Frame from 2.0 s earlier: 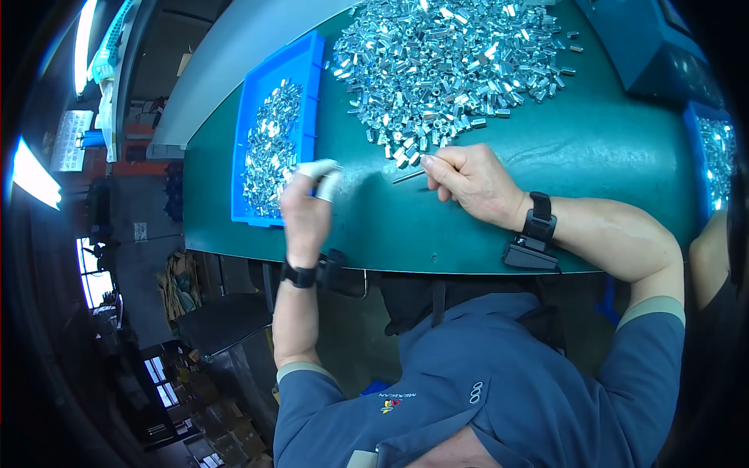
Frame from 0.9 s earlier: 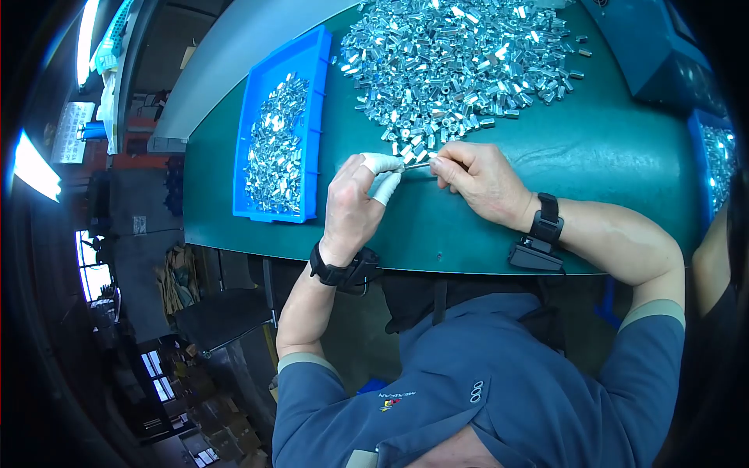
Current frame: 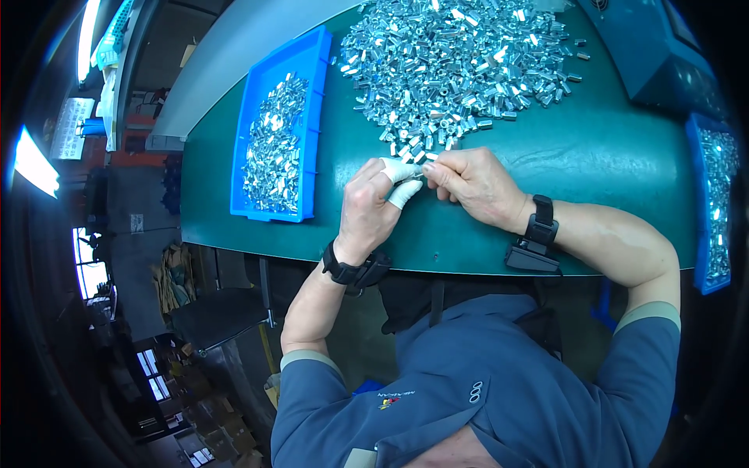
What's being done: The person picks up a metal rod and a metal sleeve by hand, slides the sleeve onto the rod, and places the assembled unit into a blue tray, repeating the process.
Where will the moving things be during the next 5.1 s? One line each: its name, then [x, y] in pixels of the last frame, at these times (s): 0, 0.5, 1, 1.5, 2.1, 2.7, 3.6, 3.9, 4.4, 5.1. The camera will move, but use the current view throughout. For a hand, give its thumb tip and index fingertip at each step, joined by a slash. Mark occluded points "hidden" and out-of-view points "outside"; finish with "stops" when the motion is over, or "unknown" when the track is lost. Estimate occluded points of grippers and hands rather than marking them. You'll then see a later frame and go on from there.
metal sleeve: [393, 150] [393, 150] [384, 162] [395, 172] [416, 177] hidden hidden hidden hidden hidden
metal sleeve: hidden hidden [385, 134] [385, 134] [385, 134] [385, 134] [388, 165] [400, 171] [416, 178] [416, 181]
left hand: [419, 185]/[415, 171] [296, 154]/[287, 142] [378, 171]/[381, 154] [393, 181]/[392, 169] [411, 181]/[410, 171] [316, 159]/[310, 149] [392, 172]/[387, 156] [396, 178]/[394, 164] [416, 186]/[414, 172] [414, 188]/[412, 175]
right hand: [425, 168]/[433, 189] [433, 152]/[437, 181] [431, 155]/[437, 181] [430, 167]/[436, 179] [426, 171]/[436, 190] [430, 158]/[434, 185] [431, 159]/[436, 181] [429, 172]/[437, 185] [426, 178]/[434, 192] [427, 169]/[442, 189]

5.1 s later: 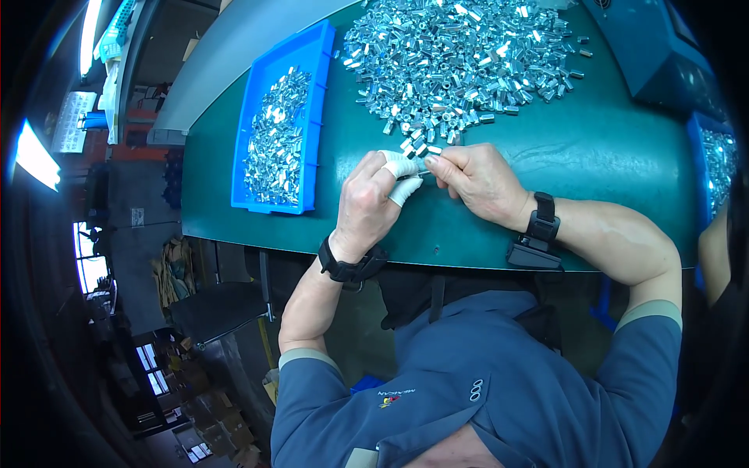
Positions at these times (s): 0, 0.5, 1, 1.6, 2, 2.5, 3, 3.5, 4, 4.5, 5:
thin metal rod: [424, 172] [414, 166] [414, 168] [416, 157] [419, 158] [421, 163] [412, 161] [409, 167] [414, 162] [417, 162] [419, 170]
metal sleeve: [389, 126] [389, 126] [382, 133] [390, 161] [402, 163] [415, 164] hidden hidden hidden hidden hidden
metal sleeve: hidden hidden hidden hidden hidden hidden hidden [363, 118] [386, 169] [396, 165] [411, 171]
left hand: [415, 182]/[413, 169] [324, 142]/[313, 128] [384, 145]/[380, 120] [387, 164]/[383, 154] [397, 170]/[398, 156] [410, 169]/[410, 155] [298, 127]/[289, 114] [360, 128]/[363, 108] [386, 181]/[387, 154] [394, 180]/[394, 153] [415, 178]/[414, 162]
right hand: [428, 163]/[443, 183] [431, 150]/[443, 178] [431, 157]/[440, 176] [435, 151]/[437, 159] [435, 150]/[436, 157] [428, 162]/[438, 183] [432, 153]/[441, 178] [429, 159]/[439, 183] [432, 160]/[438, 170] [433, 161]/[432, 166] [429, 164]/[438, 185]

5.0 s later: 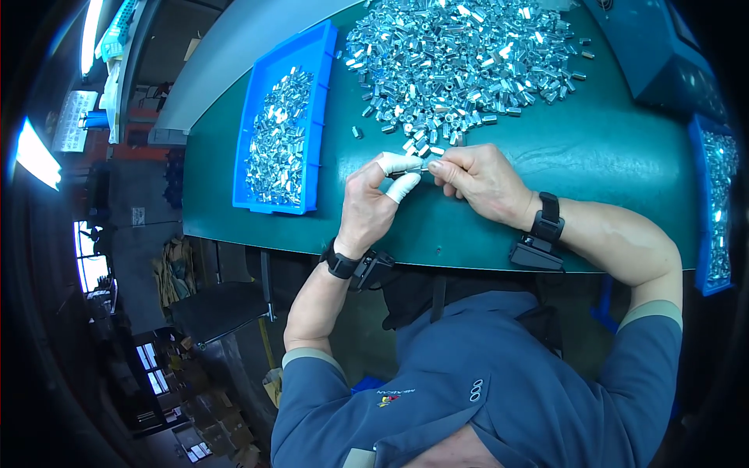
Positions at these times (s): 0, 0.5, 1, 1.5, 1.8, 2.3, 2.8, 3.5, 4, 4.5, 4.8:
metal sleeve: [357, 132] [357, 132] [360, 143] [392, 168] [390, 164] [401, 167] [411, 176] [414, 183] [417, 184] [416, 183] [375, 172]
left hand: [418, 178]/[418, 162] [303, 144]/[296, 130] [355, 151]/[353, 142] [390, 177]/[388, 163] [388, 174]/[385, 161] [398, 177]/[397, 162] [409, 187]/[410, 175] [412, 191]/[409, 182] [416, 190]/[411, 184] [414, 190]/[410, 183] [372, 176]/[367, 171]
right hand: [432, 164]/[441, 185] [437, 150]/[443, 174] [429, 161]/[434, 181] [427, 160]/[436, 177] [429, 159]/[437, 176] [429, 163]/[434, 168] [425, 171]/[436, 182] [426, 173]/[433, 176] [423, 170]/[440, 185] [425, 170]/[436, 176] [432, 148]/[443, 170]

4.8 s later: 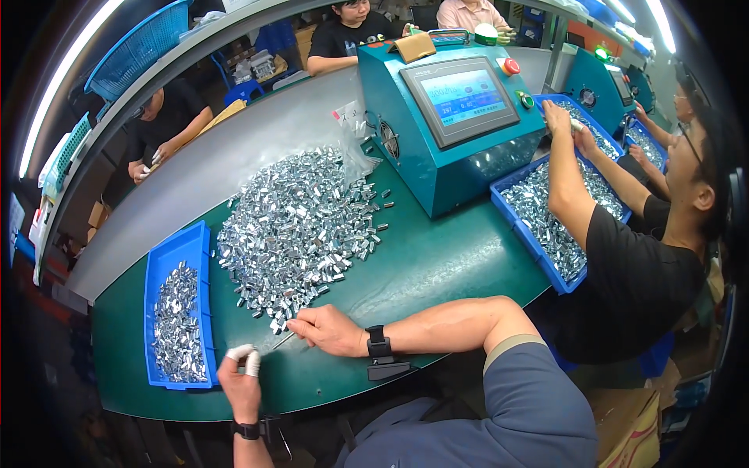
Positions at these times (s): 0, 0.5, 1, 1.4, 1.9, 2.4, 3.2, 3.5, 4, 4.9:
thin metal rod: [283, 340] [312, 392] [325, 428] [316, 429] [317, 429] [319, 426] [319, 425] [296, 392] [300, 357] [290, 348]
handful of metal sleeves: hidden hidden [363, 247] [366, 236] [371, 224] [324, 265] [295, 304] [280, 341] hidden hidden
left hand: [253, 355]/[249, 352] [264, 327]/[254, 309] [357, 280]/[363, 247] [402, 232]/[399, 200] [383, 254]/[383, 240] [326, 303]/[329, 286] [292, 346]/[296, 332] [274, 343]/[272, 334] [282, 368]/[275, 363] [257, 365]/[258, 355]
right hand: [287, 325]/[302, 338] [302, 377]/[323, 373] [312, 416]/[331, 402] [304, 418]/[324, 405] [305, 418]/[321, 408] [309, 415]/[324, 406] [309, 413]/[320, 407] [295, 376]/[306, 378] [301, 343]/[305, 349] [289, 333]/[297, 341]

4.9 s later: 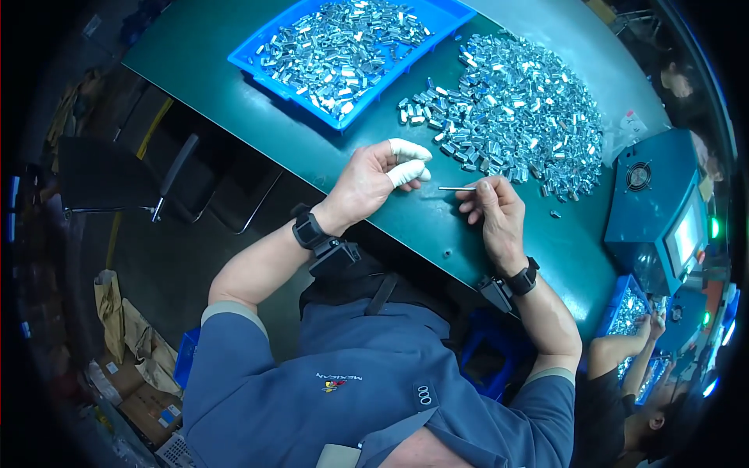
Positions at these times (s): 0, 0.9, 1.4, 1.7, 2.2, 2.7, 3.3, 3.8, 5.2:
thin metal rod: [459, 188] [467, 184] [463, 192] [453, 192] [460, 212] [463, 227] [475, 214] stops
metal sleeve: [423, 166] [447, 181] [445, 188] [445, 191] [456, 211] [457, 226] hidden hidden hidden
metal sleeve: hidden hidden hidden hidden hidden hidden hidden [394, 135] [471, 209]
left hand: [420, 166]/[428, 158] [439, 188]/[441, 173] [439, 193]/[442, 180] [440, 197]/[444, 181] [449, 216]/[451, 202] [455, 231]/[456, 221] [384, 105]/[388, 92] [383, 138]/[394, 128] [460, 207]/[478, 203]
right hand: [482, 181]/[469, 190] [491, 181]/[480, 188] [483, 183]/[469, 200] [471, 191]/[460, 201] [476, 219]/[477, 214] [481, 225]/[479, 234] [499, 213]/[489, 232] [493, 213]/[484, 229] [479, 220]/[479, 225]

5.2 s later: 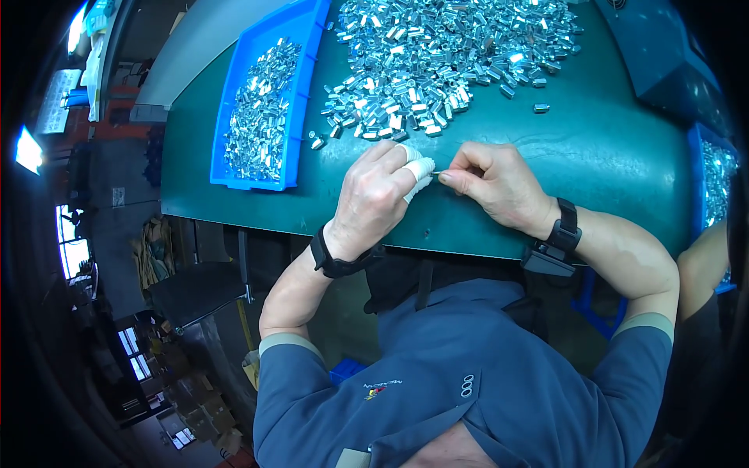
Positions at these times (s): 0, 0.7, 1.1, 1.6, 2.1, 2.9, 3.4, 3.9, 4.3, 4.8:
thin metal rod: [435, 173] [422, 174] [420, 176] [420, 175] [421, 176] [420, 179] [422, 170] [420, 172] [420, 171] [433, 176]
metal sleeve: [317, 144] [317, 144] [318, 139] [368, 163] [396, 166] [431, 179] [393, 170] hidden hidden hidden
metal sleeve: [312, 135] [312, 135] [312, 135] [312, 135] [312, 135] [312, 135] [312, 135] [326, 152] [398, 170] [428, 177]
left hand: [417, 178]/[428, 165] [299, 146]/[291, 126] [313, 143]/[316, 131] [363, 174]/[366, 156] [389, 170]/[386, 154] [420, 183]/[418, 167] [379, 171]/[374, 159] [327, 160]/[326, 149] [395, 177]/[393, 164] [422, 182]/[425, 170]

